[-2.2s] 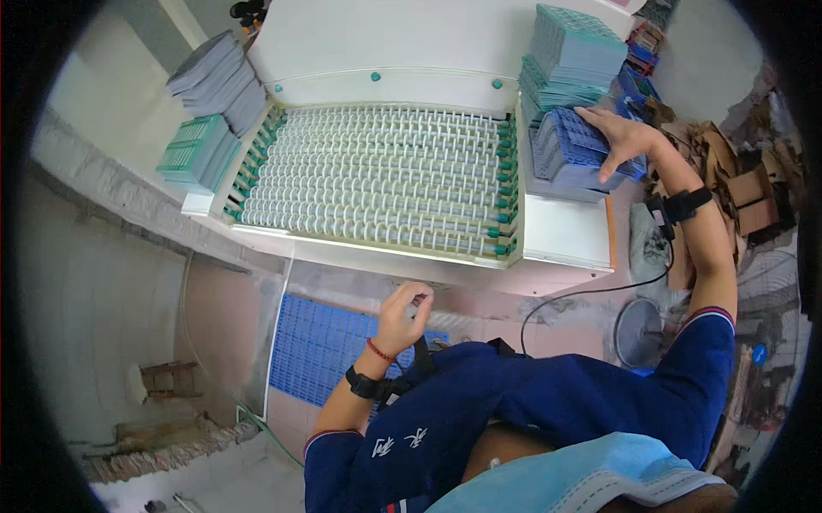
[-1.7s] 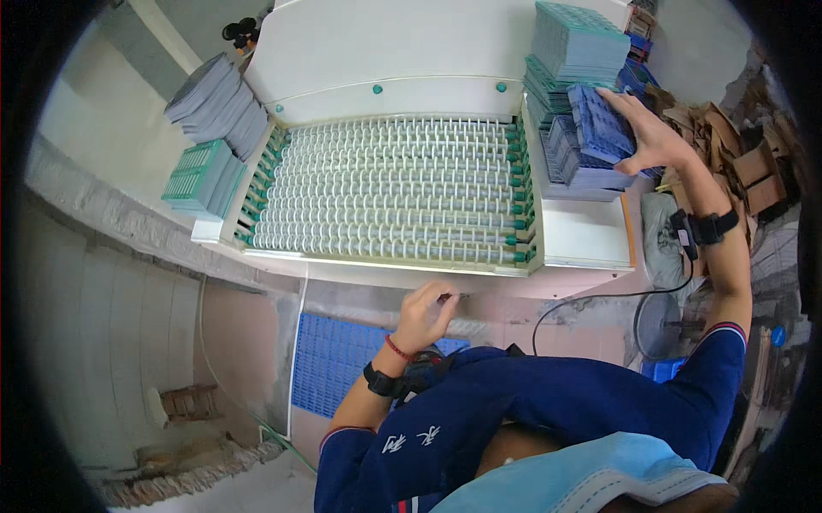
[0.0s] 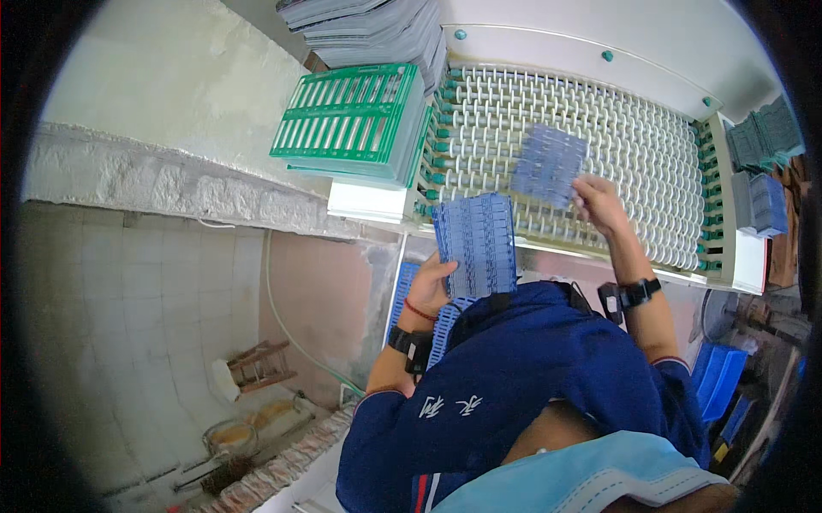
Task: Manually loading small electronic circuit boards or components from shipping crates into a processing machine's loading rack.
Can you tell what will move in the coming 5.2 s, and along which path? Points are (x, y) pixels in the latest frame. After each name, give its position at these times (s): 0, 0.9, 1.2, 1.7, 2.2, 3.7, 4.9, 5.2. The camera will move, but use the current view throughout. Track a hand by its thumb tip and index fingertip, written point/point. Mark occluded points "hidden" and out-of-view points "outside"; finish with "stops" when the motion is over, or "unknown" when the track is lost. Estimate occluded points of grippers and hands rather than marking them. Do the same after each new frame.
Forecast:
first stack of blue circuit boards: (477, 245) (480, 223) (506, 214) (518, 211) (511, 217) (321, 441) (285, 429) (300, 435)
blue circuit board: (548, 165) (507, 140) stops
blue circuit board: hidden (559, 171) (568, 149) stops
blue circuit board: hidden hidden (524, 210) (610, 175) (609, 90) stops
left hand: (458, 264)/(473, 244) (461, 236)/(471, 221) (495, 226)/(501, 212) (499, 219)/(510, 207) (492, 222)/(506, 214) (325, 453)/(325, 444) (282, 432)/(291, 431) (298, 436)/(306, 434)
right hand: (576, 184)/(577, 195) (578, 187)/(585, 194) (554, 218)/(554, 224) (614, 198)/(625, 197) (676, 199)/(676, 207) (293, 368)/(299, 368) (233, 365)/(230, 367) (234, 376)/(239, 376)

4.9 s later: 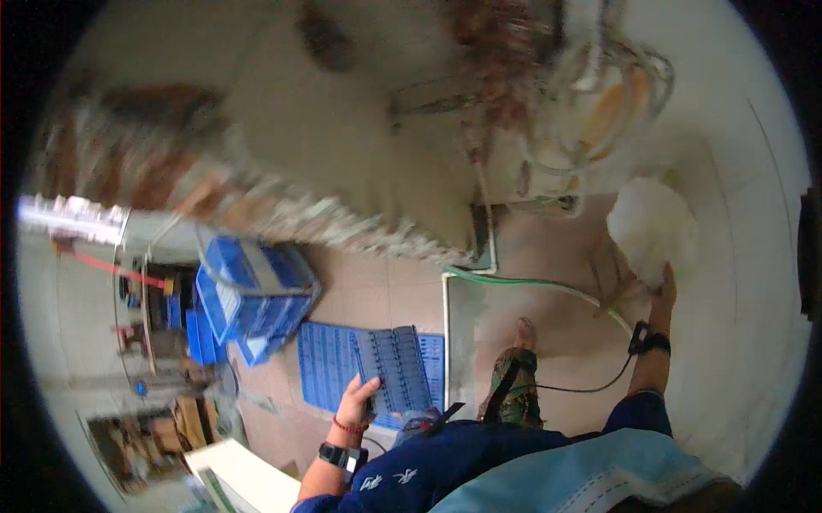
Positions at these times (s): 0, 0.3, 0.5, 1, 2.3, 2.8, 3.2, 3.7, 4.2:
first stack of blue circuit boards: (392, 369) (340, 402) (315, 415) (301, 477) (287, 503) (267, 510) (261, 508) (272, 506) outside
wooden stool with white seat: (646, 239) (607, 281) (545, 303) (403, 345) (294, 381) (262, 426) (262, 426) hidden hidden
left hand: (377, 383)/(384, 368) (328, 414)/(338, 399) (305, 428)/(313, 414) (303, 488)/(303, 477) (289, 509)/(290, 503) outside/(270, 508) (261, 512)/(264, 507) (267, 506)/(278, 506) outside
right hand: (658, 285)/(666, 268) (623, 317)/(621, 307) (548, 339)/(552, 325) (374, 359)/(381, 351) (277, 360)/(285, 352) (241, 430)/(242, 422) (268, 457)/(274, 455) (274, 420)/(279, 417) (305, 419)/(310, 413)

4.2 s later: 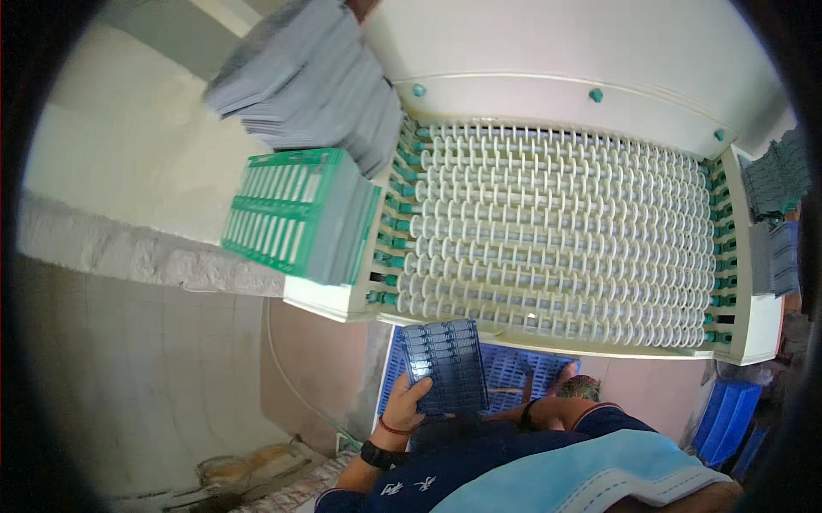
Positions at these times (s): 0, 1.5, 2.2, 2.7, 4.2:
first stack of blue circuit boards: (444, 367) (416, 387) (438, 358) (465, 347) (484, 362)
blue circuit board: hidden (461, 383) (437, 303) stops
blue circuit board: hidden hidden (429, 418) (525, 296) (525, 296)
left hand: (426, 387)/(436, 369) (394, 397)/(414, 379) (424, 370)/(437, 354) (441, 360)/(455, 347) (462, 377)/(475, 362)
right hand: (508, 409)/(506, 410) (523, 343)/(525, 350) (501, 352)/(503, 356) (514, 354)/(517, 355) (560, 359)/(563, 349)

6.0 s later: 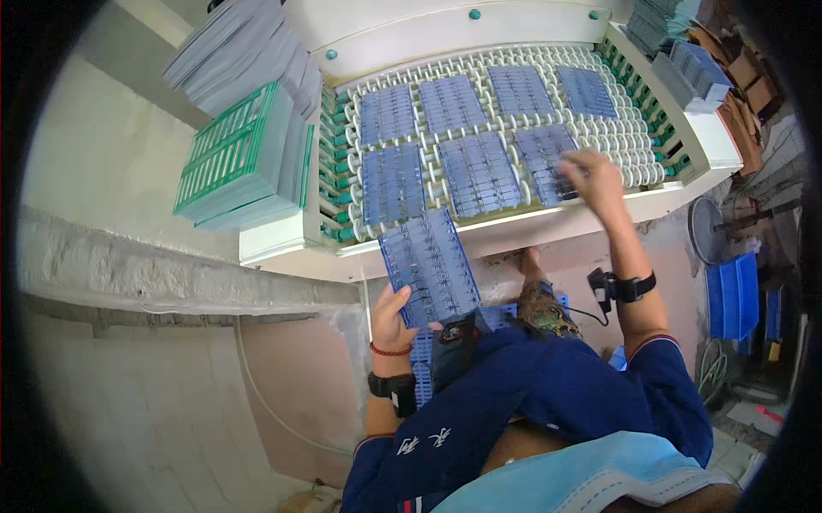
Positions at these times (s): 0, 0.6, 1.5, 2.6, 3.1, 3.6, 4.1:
first stack of blue circuit boards: (429, 268) (457, 236) (466, 235) hidden hidden hidden hidden
blue circuit board: (550, 163) (549, 147) (542, 124) (532, 96) stops
blue circuit board: hidden (484, 222) (613, 102) stops
blue circuit board: hidden hidden hidden (395, 208) (398, 193) (376, 115) (376, 115)
blue circuit board: hidden hidden hidden (477, 192) (442, 98) stops
left hand: (407, 292)/(420, 272) (444, 259)/(454, 238) (443, 256)/(450, 238) (429, 255)/(420, 213) (419, 256)/(403, 206) (429, 275)/(407, 228) (442, 275)/(424, 232)
right hand: (565, 170)/(570, 160) (513, 242)/(514, 244) (542, 166)/(549, 150) (491, 242)/(491, 207) (585, 166)/(598, 143) (707, 83)/(724, 95) (726, 92)/(722, 101)

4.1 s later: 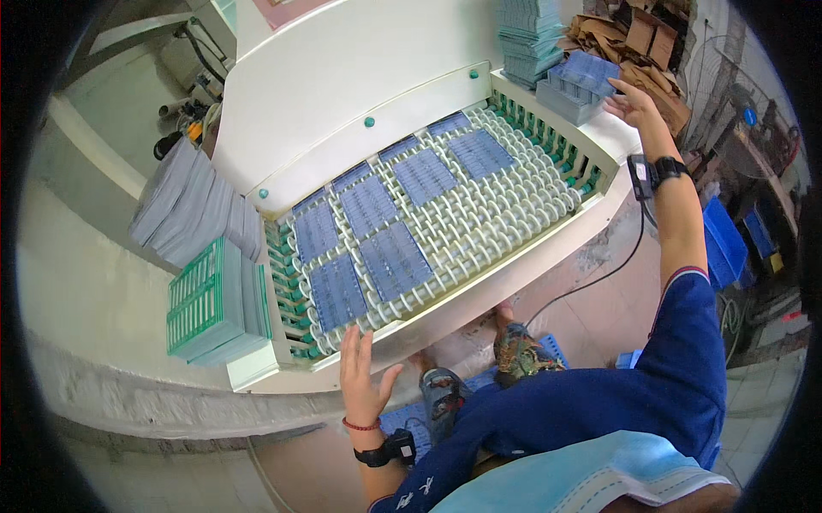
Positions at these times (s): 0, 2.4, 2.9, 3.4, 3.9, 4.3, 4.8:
second stack of blue circuit boards: (588, 73) (388, 326) (390, 342) (371, 391) (369, 372) (373, 369) (382, 350)
blue circuit board: hidden (395, 264) (431, 176) stops
blue circuit board: hidden hidden hidden (348, 298) (328, 290) stops
blue circuit board: hidden hidden hidden hidden (317, 389) (366, 277) (340, 261)
left hand: (398, 369)/(370, 339) (386, 348)/(385, 328) (383, 365)/(384, 345) (366, 415)/(369, 389) (366, 392)/(371, 371) (367, 389)/(370, 367) (368, 373)/(374, 350)
right hand: (610, 80)/(610, 92) (459, 263)/(463, 267) (472, 222)/(480, 211) (389, 294)/(397, 301) (406, 350)/(416, 353) (425, 266)/(438, 263) (471, 223)/(479, 232)

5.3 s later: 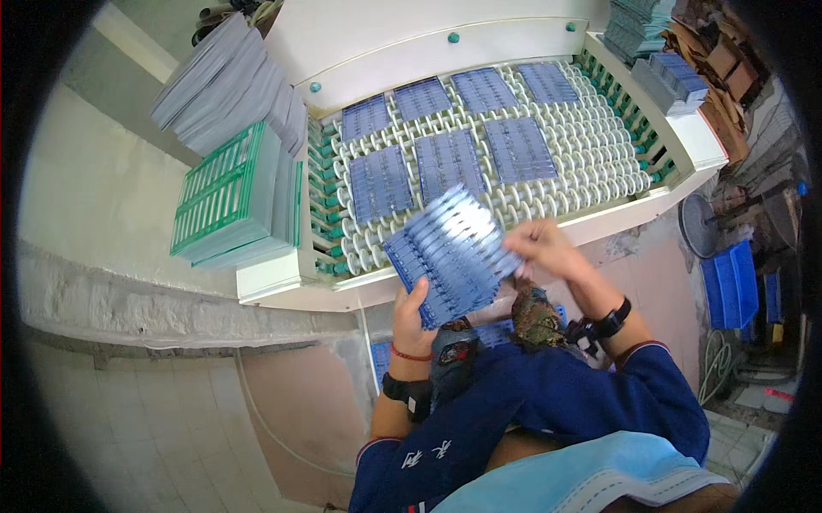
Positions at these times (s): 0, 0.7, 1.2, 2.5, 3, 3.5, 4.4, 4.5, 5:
second stack of blue circuit boards: (439, 267) (433, 283) (419, 284) (401, 297) (424, 288) (428, 283) (439, 282) (436, 287) (402, 344)
blue circuit board: (465, 240) (533, 90) stops
blue circuit board: hidden hidden hidden (462, 194) (446, 151) stops
blue circuit board: hidden hidden hidden hidden (519, 164) (505, 147) stops
blue circuit board: hidden hidden hidden hidden hidden hidden hidden (440, 281) (407, 226)
left hand: (424, 285)/(432, 264) (414, 308)/(422, 285) (404, 307)/(410, 285) (382, 320)/(394, 294) (404, 310)/(412, 289) (412, 304)/(420, 282) (421, 307)/(425, 284) (421, 306)/(425, 284) (383, 370)/(397, 338)
right hand: (513, 242)/(512, 246) (484, 187)/(484, 166) (465, 253)/(471, 246) (499, 195)/(505, 204) (521, 195)/(526, 178) (471, 245)/(477, 226) (514, 236)/(518, 231) (486, 275)/(489, 274) (446, 222)/(450, 229)

